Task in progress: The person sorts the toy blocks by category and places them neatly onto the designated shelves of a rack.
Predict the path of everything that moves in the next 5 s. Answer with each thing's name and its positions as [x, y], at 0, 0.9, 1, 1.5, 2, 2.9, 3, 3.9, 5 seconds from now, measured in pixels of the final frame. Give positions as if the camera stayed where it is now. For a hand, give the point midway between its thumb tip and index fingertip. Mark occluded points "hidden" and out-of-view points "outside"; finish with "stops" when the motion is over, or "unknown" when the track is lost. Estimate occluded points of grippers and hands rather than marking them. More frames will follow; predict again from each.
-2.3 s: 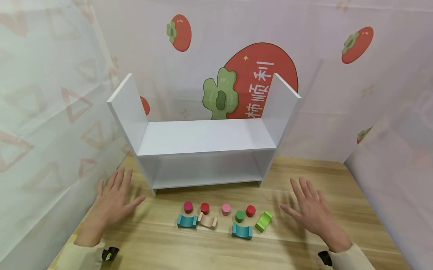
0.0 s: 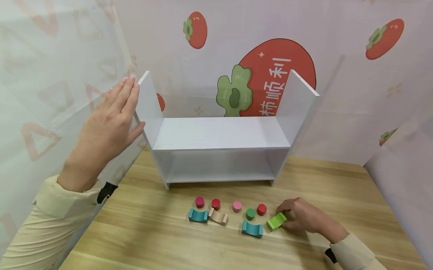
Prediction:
lime green arch block: [276, 221] [266, 204] [263, 201] [236, 186] [206, 174] [175, 174] stops
right hand: [280, 221] [272, 205] [268, 203] [241, 189] [210, 175] [179, 175] [180, 176] [187, 175] [225, 215]

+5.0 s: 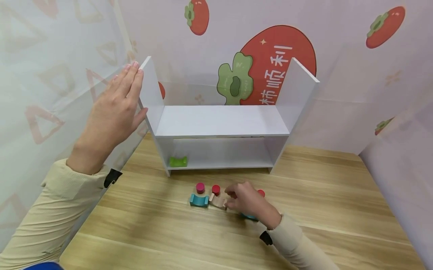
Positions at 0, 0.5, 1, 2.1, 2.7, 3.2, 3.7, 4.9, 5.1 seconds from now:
natural wood arch block: [218, 202] [217, 201] [217, 200] [220, 191] [212, 170] [204, 162] stops
right hand: [225, 201] [223, 206] [222, 206] [226, 194] [217, 173] [209, 164] [207, 162] [213, 175] [213, 186]

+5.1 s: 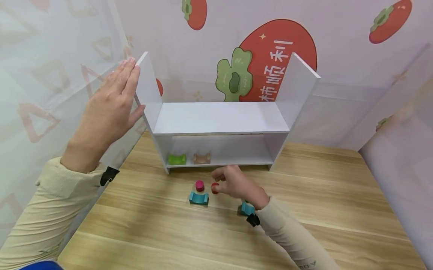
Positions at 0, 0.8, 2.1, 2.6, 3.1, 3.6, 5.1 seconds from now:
teal arch block: [198, 198] [199, 199] [207, 186] [218, 171] [224, 163] [224, 159] [226, 159]
right hand: [211, 184] [207, 202] [213, 189] [225, 173] [231, 164] [230, 159] [253, 190]

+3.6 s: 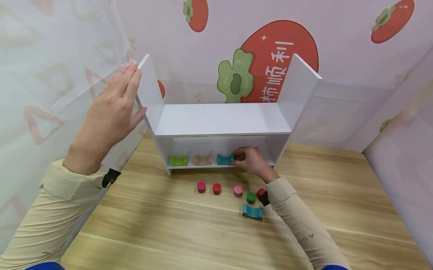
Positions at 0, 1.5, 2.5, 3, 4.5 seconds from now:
teal arch block: [253, 212] [253, 212] [254, 213] [255, 211] [254, 167]
right hand: [232, 160] [255, 190] [261, 216] [261, 213] [262, 167]

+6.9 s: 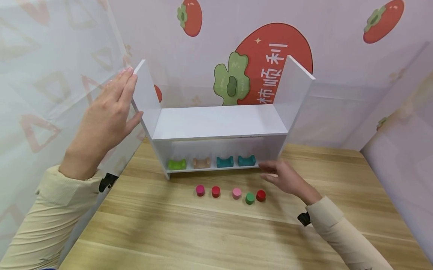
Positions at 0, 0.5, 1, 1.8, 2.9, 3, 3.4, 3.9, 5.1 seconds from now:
red cylinder block: [260, 196] [260, 196] [261, 195] [264, 180] [242, 123] [228, 119] [190, 116] [163, 127] [160, 131]
right hand: [261, 173] [262, 191] [261, 198] [266, 183] [242, 126] [227, 121] [189, 119] [162, 129] [161, 131]

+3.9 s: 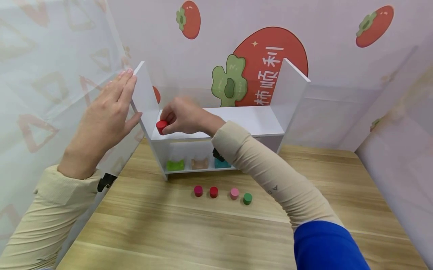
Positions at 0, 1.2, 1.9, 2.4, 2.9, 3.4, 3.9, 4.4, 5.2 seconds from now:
magenta cylinder block: [198, 191] [198, 191] [198, 191] [198, 191] [198, 190] [198, 190] [201, 188] [203, 181] [190, 139]
right hand: [161, 130] [160, 132] [180, 156] [196, 183] [199, 190] [197, 193] [199, 191] [202, 184] [188, 141]

